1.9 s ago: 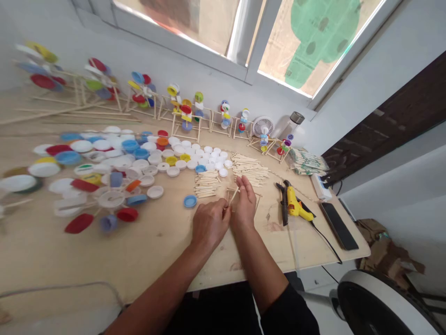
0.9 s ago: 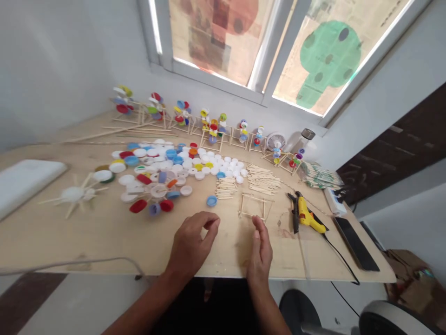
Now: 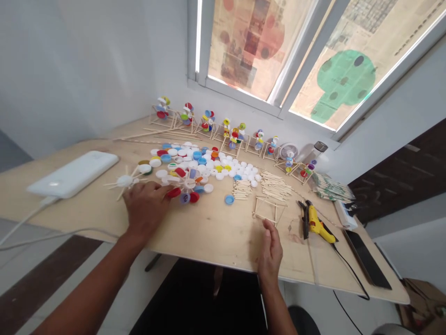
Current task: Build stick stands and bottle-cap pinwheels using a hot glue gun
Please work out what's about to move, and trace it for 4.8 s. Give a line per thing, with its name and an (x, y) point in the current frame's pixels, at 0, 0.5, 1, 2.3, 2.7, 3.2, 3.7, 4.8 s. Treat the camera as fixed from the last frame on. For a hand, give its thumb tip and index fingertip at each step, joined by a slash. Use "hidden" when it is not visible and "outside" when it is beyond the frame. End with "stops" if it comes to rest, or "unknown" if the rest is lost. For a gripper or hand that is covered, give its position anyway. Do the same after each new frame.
red and white bottle-cap pinwheel: (187, 184) (189, 184) (198, 191) (272, 236) (275, 223) (279, 216) (283, 204) (280, 201)
left hand: (170, 192)/(171, 190) (178, 190)/(178, 191) (187, 195)/(183, 201) (262, 227)/(261, 231) (266, 213)/(261, 213) (270, 206)/(265, 205) (259, 196)/(257, 194) (264, 196)/(264, 195)
right hand: (267, 231)/(263, 222) (267, 231)/(262, 221) (268, 231)/(262, 221) (283, 241)/(276, 239) (284, 228)/(278, 228) (289, 218)/(285, 222) (293, 207)/(289, 209) (287, 204)/(284, 206)

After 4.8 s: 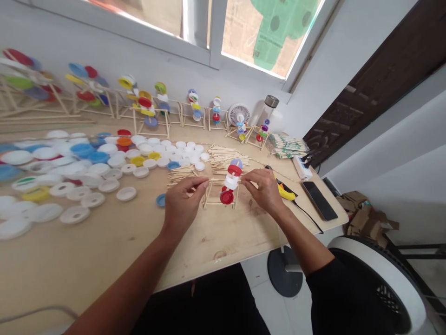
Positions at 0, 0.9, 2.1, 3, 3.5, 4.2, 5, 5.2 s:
red and white bottle-cap pinwheel: (231, 181) (235, 179) (279, 206) (270, 195) (262, 183) (254, 175) (234, 134) (219, 123)
wooden stick stand: (220, 195) (220, 195) (221, 189) (198, 124) (196, 122) (191, 122) (186, 112) (186, 112)
left hand: (207, 183)/(209, 180) (209, 185)/(208, 180) (204, 189)/(199, 199) (190, 123)/(183, 123) (185, 125)/(185, 129) (180, 129)/(179, 133) (180, 130)/(179, 131) (172, 118)/(175, 118)
right hand: (241, 181)/(239, 184) (245, 180)/(242, 184) (288, 205)/(279, 205) (279, 194)/(271, 197) (269, 183)/(263, 186) (259, 173)/(253, 179) (240, 133)/(238, 141) (227, 122)/(224, 125)

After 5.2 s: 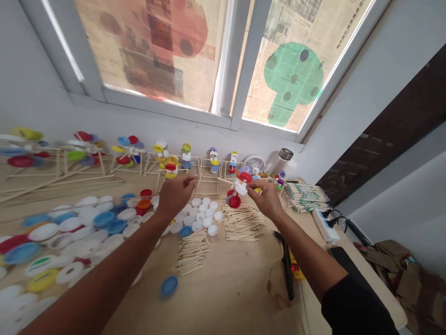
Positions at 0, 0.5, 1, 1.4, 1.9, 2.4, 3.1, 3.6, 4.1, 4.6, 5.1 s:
red and white bottle-cap pinwheel: (239, 189) (216, 174) (215, 176) (212, 174) (210, 174) stops
left hand: (194, 183)/(197, 181) (196, 172)/(198, 172) (198, 182)/(199, 173) (196, 186)/(199, 175) (195, 185)/(197, 173) (197, 187)/(197, 174) (198, 188)/(197, 175) (198, 182)/(198, 173) (200, 177)/(201, 174) stops
right hand: (247, 188)/(243, 191) (223, 175)/(219, 177) (222, 175)/(219, 177) (221, 175)/(218, 177) (220, 173)/(216, 173) (220, 175)/(217, 176) stops

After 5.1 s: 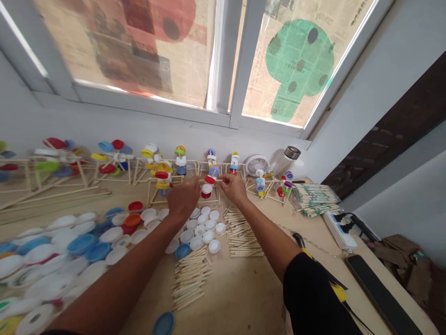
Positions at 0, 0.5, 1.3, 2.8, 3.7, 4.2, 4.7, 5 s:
blue and multicolored bottle-cap pinwheel: (260, 183) (260, 183) (260, 183) (260, 183) (260, 180) (268, 175) (283, 255) (285, 297)
right hand: (221, 183)/(217, 181) (221, 184)/(217, 181) (226, 186)/(222, 180) (268, 179)/(266, 183) (267, 177)/(266, 181) (276, 180)/(273, 182) (294, 254)/(289, 261) (293, 284)/(294, 302)

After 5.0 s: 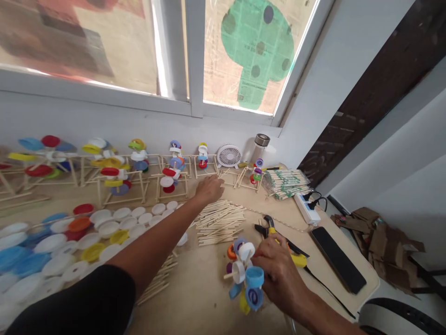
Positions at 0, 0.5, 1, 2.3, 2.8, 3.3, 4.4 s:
blue and multicolored bottle-cap pinwheel: (244, 274) (237, 287) (236, 295) (221, 289) (205, 254) (213, 253) (216, 253)
wooden stick stand: (229, 179) (227, 177) (229, 175) outside outside stops
blue bottle cap: (118, 326) (118, 326) (118, 326) (118, 326) (118, 326) (118, 326) (118, 310)
left hand: (226, 190)/(223, 183) (228, 188)/(225, 181) (226, 183)/(228, 173) outside outside outside outside
right hand: (253, 262)/(252, 277) (246, 279)/(246, 292) (245, 283)/(244, 299) (235, 286)/(231, 295) (216, 251)/(209, 254) (224, 253)/(224, 263) (133, 328)/outside

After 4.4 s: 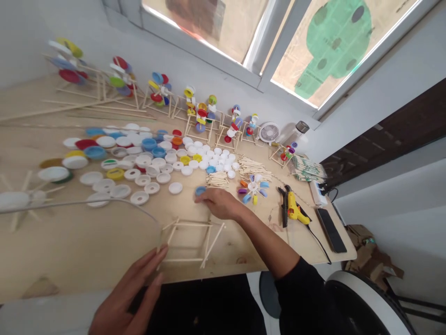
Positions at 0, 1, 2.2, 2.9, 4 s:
wooden stick stand: (192, 243) (192, 243) (211, 223) (209, 221) (209, 220)
blue bottle cap: (200, 192) (196, 178) stops
yellow hot glue gun: (295, 209) (295, 209) (292, 205) (313, 214) (213, 251)
left hand: (157, 279)/(166, 251) (193, 250)/(195, 231) (195, 229)/(191, 230) (194, 228)/(189, 226) (191, 229)/(189, 228)
right hand: (208, 202)/(193, 207) (246, 215)/(241, 210) (295, 217)/(293, 205) (304, 223)/(300, 218) (213, 259)/(215, 260)

